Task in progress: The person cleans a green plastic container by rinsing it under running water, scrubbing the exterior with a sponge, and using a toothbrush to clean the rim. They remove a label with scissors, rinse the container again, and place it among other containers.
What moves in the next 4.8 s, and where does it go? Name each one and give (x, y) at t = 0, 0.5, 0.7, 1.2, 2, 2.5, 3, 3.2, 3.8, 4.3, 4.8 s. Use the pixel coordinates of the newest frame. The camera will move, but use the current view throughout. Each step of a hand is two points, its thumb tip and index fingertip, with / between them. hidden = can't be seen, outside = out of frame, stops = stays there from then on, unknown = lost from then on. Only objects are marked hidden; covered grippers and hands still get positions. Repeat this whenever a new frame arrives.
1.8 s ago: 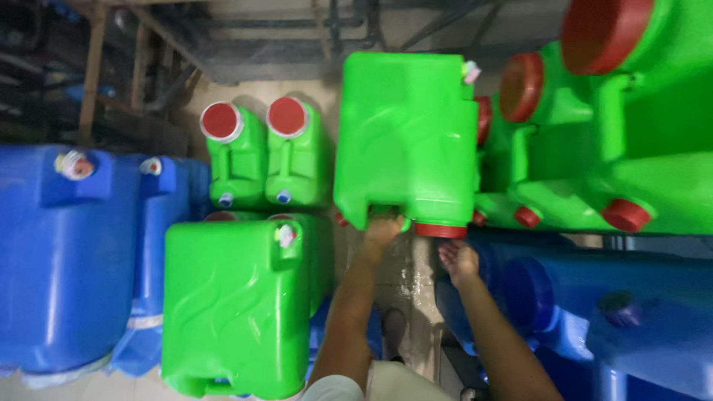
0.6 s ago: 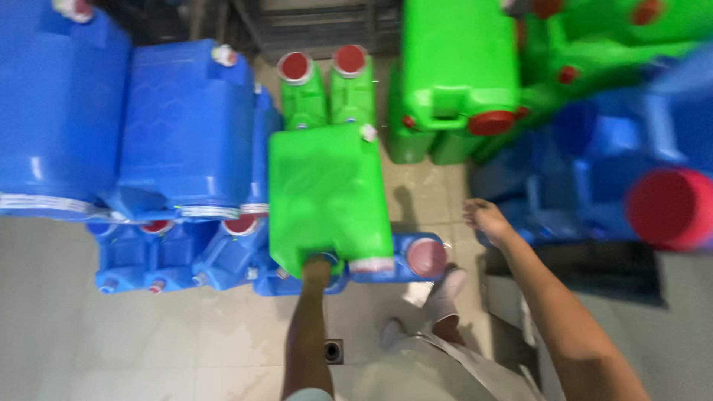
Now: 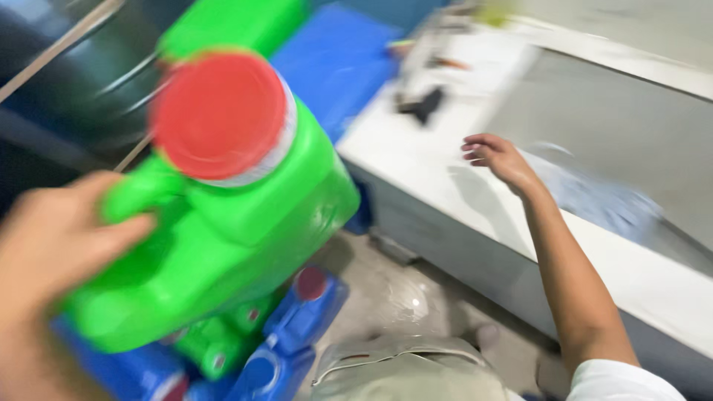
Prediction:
green plastic jug: (217, 228) (672, 124) (676, 183) (688, 225) (708, 222) outside (711, 212) (710, 217) outside outside outside
large red screw cap: (221, 115) outside outside outside outside outside outside outside outside outside outside
wide white printed seal strip: (278, 150) (469, 192) (537, 207) (690, 241) (703, 246) (703, 231) hidden hidden hidden outside outside
small white seal wrapper: (306, 211) (569, 78) (594, 137) (606, 188) (620, 190) (644, 179) (638, 175) (639, 184) (673, 177) outside outside
left hand: (139, 229)/(129, 199) (623, 117)/(628, 85) (636, 169)/(639, 146) (645, 236)/(646, 221) (651, 247)/(652, 228) (692, 277)/(678, 250) outside/(681, 262) outside outside outside outside
right hand: (478, 149)/(466, 143) outside outside outside outside outside outside outside outside outside outside

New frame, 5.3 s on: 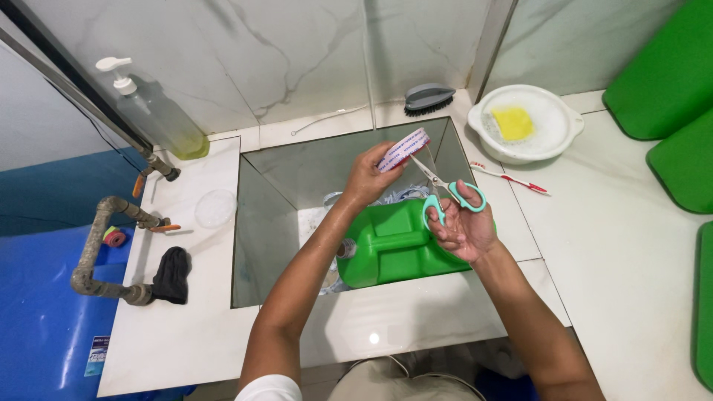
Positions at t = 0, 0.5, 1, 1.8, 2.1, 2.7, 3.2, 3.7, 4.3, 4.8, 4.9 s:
large red screw cap: (405, 151) (410, 154) (415, 157) (420, 165) (405, 176) (386, 175) (365, 171) (338, 156) (385, 133) (467, 167) (499, 188)
teal-handled scissors: (443, 189) (445, 188) (452, 186) (443, 192) (427, 188) (412, 165) (379, 149) (421, 112) (461, 159) (534, 176) (547, 173)
wide white printed seal strip: (402, 148) (404, 149) (410, 153) (413, 159) (404, 174) (384, 174) (365, 171) (394, 152) hidden hidden hidden
left hand: (404, 167)/(405, 151) (410, 167)/(409, 151) (412, 169)/(406, 150) (416, 177)/(412, 157) (405, 187)/(403, 165) (387, 186)/(383, 171) (373, 181)/(369, 165) (334, 172)/(325, 159) (397, 116)/(389, 120) (467, 190)/(469, 180) (498, 211)/(504, 203)
right hand: (462, 179)/(436, 217) (465, 179)/(440, 215) (475, 180)/(448, 216) (460, 185)/(436, 217) (422, 193)/(428, 210) (404, 175)/(412, 162) (384, 157)/(389, 142) (423, 123)/(431, 113) (453, 160)/(456, 169) (524, 176)/(517, 187) (534, 176)/(525, 185)

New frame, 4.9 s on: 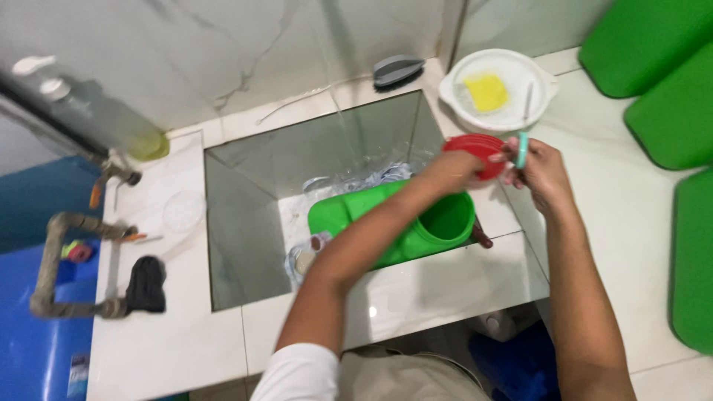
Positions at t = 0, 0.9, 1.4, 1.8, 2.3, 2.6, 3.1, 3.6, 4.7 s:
green plastic jug: (390, 225) (318, 192) (326, 186) (327, 182) (328, 179) (325, 181) (315, 189) (318, 186) (308, 191)
large red screw cap: (476, 156) (488, 174) stops
teal-handled scissors: (524, 136) (374, 219) (385, 210) (400, 172) (358, 201) (357, 190) (349, 190) (350, 178) (359, 176)
small white seal wrapper: (321, 241) (329, 232) (363, 189) (362, 203) (357, 202) (354, 201) (349, 199) (357, 199) (341, 173)
left hand: (478, 179)/(483, 170) (329, 176)/(332, 176) (331, 143)/(328, 143) (334, 155)/(332, 153) (345, 150)/(344, 146) (342, 151)/(341, 148) (325, 158)/(325, 159) (333, 157)/(326, 151) (315, 152)/(316, 153)
right hand: (510, 140)/(502, 150) (396, 200)/(394, 217) (416, 198)/(403, 231) (404, 181)/(401, 187) (388, 197)/(384, 187) (383, 192)/(383, 179) (381, 194)/(382, 182) (381, 184)/(387, 169) (375, 177)/(378, 168)

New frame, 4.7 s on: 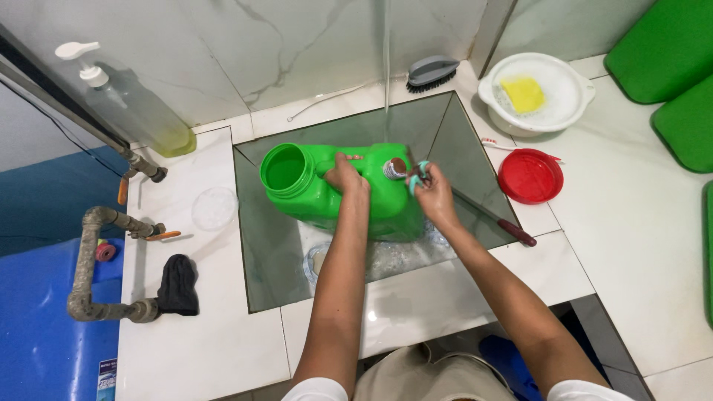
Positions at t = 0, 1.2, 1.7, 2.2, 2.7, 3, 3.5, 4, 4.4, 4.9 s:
green plastic jug: (343, 189) (351, 188) (346, 201) (335, 220) (366, 220) (365, 221) (385, 192) (399, 196) (383, 200) (359, 193)
teal-handled scissors: (417, 173) (461, 176) (491, 126) (575, 167) (571, 179) stops
yellow sponge: (524, 94) (524, 94) (524, 94) (524, 94) (524, 94) (524, 94) (535, 96) (398, 128) (371, 135) (354, 178)
left hand: (342, 151)/(344, 152) (349, 168)/(351, 170) (323, 184)/(325, 188) (294, 229)/(295, 224) (343, 231)/(346, 217) (344, 235)/(345, 221) (383, 179)/(369, 163) (401, 176)/(384, 169) (379, 186)/(358, 184) (338, 174)/(326, 189)
right hand: (406, 177)/(410, 168) (452, 175)/(452, 176) (480, 141)/(469, 143) (578, 186)/(583, 183) (544, 150)/(544, 142) (377, 115)/(369, 115) (485, 87)/(500, 64) (396, 141)/(395, 132) (368, 146)/(370, 142) (352, 183)/(346, 174)

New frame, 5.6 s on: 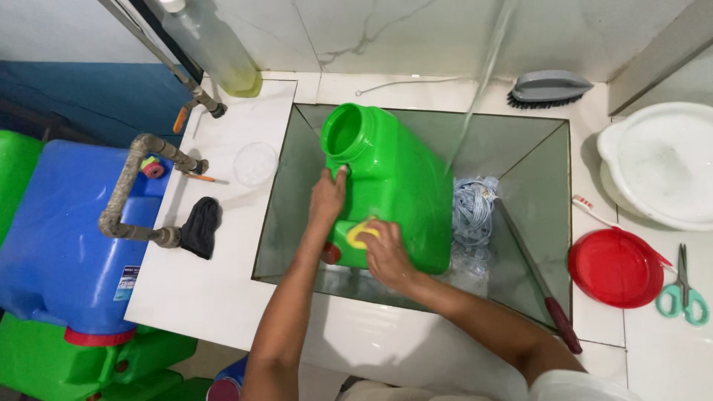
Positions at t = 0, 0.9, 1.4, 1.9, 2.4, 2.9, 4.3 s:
green plastic jug: (388, 189) (381, 199) (376, 202) (371, 213) (382, 217) (404, 202) (381, 210)
yellow sponge: (362, 234) (393, 196) (423, 162) (452, 196) (454, 175) hidden (429, 209)
left hand: (343, 168)/(333, 176) (330, 176)/(326, 189) (325, 180)/(322, 190) (319, 193)/(314, 202) (338, 205)/(333, 209) (374, 169)/(368, 149) (351, 165)/(342, 158)
right hand: (370, 248)/(360, 236) (388, 216)/(399, 193) (413, 177)/(414, 166) (441, 184)/(433, 195) (451, 171)/(458, 169) (455, 187)/(435, 199) (412, 216)/(419, 203)

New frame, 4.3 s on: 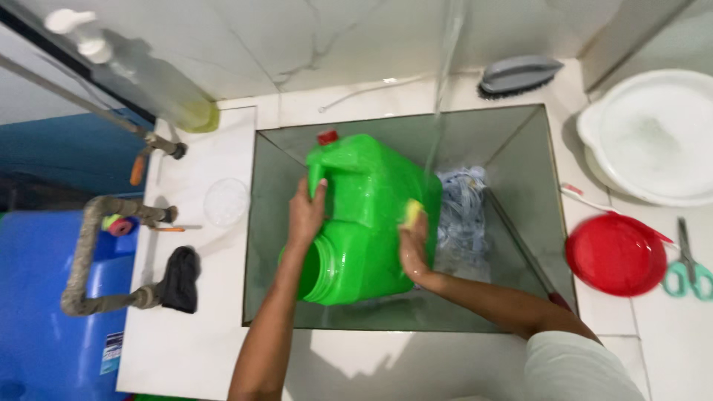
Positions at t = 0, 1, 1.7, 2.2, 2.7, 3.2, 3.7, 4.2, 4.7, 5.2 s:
green plastic jug: (365, 221) (383, 207) (420, 197) (414, 201) (395, 197) (391, 203) (423, 201) (441, 198) (401, 197) (404, 195)
yellow sponge: (413, 213) hidden (482, 142) (448, 170) (643, 125) stops
left hand: (326, 181)/(317, 174) (376, 165)/(360, 151) (425, 134)/(408, 146) (427, 149)/(411, 160) (381, 161)/(360, 164) (373, 172)/(358, 169) (417, 145)/(412, 145) (479, 159)/(458, 131) (395, 170)/(376, 157) (400, 172)/(381, 156)
right hand: (399, 220)/(404, 205) (372, 197)/(366, 175) (503, 131)/(483, 127) (450, 173)/(446, 163) (545, 97)/(544, 80) (429, 90)/(420, 103) (438, 66)/(428, 85) (434, 68)/(424, 81) (644, 195)/(642, 182) (586, 196)/(597, 186)

